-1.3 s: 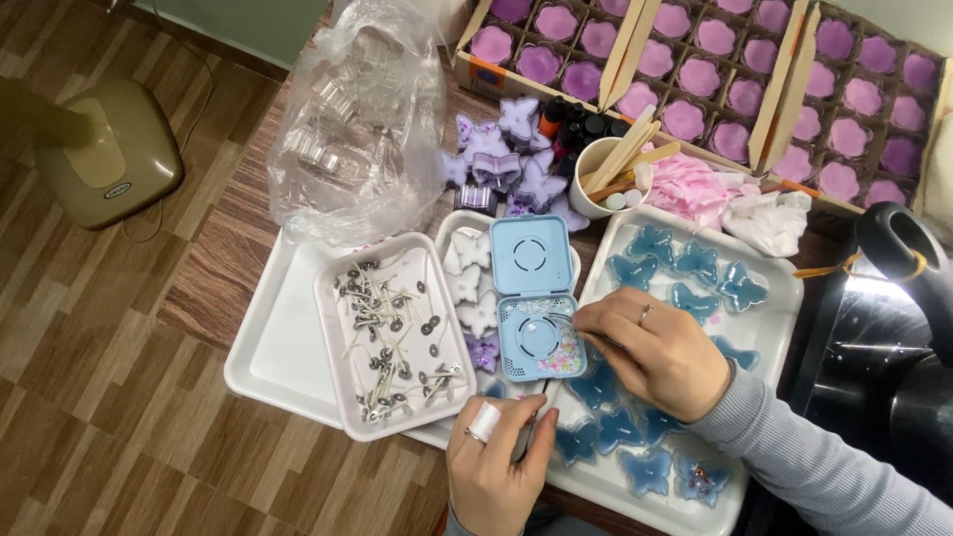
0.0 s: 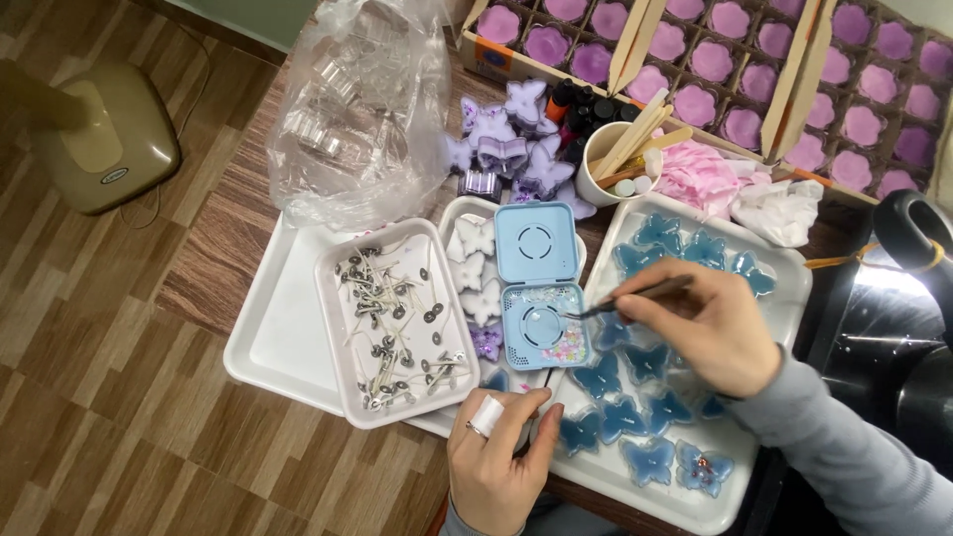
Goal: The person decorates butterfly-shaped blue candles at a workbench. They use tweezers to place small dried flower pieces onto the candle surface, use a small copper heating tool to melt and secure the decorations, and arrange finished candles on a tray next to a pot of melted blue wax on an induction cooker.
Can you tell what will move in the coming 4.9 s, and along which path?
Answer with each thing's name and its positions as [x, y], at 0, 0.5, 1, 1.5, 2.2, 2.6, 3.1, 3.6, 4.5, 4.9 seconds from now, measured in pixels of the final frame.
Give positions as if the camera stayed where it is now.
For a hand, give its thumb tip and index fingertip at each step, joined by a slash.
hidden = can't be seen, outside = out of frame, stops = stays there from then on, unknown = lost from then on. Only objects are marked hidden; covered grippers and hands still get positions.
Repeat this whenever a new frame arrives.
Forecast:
metal tweezers: [631, 298] [663, 358] [642, 361] [672, 370] [671, 383] [672, 385] [672, 384] [703, 358] [681, 306] hidden
left hand: [557, 408]/[541, 393] [556, 406]/[543, 388] [553, 407]/[541, 388] [592, 419]/[577, 384] [602, 423]/[593, 406] [601, 421]/[589, 405] [604, 422]/[590, 402] [586, 409]/[575, 391] stops
right hand: [630, 309]/[621, 293] [658, 371]/[650, 359] [635, 371]/[626, 356] [669, 379]/[654, 371] [672, 387]/[659, 386] [674, 392]/[658, 387] [671, 389]/[658, 384] [695, 369]/[686, 355] [673, 313]/[671, 301] [672, 320]/[661, 300]

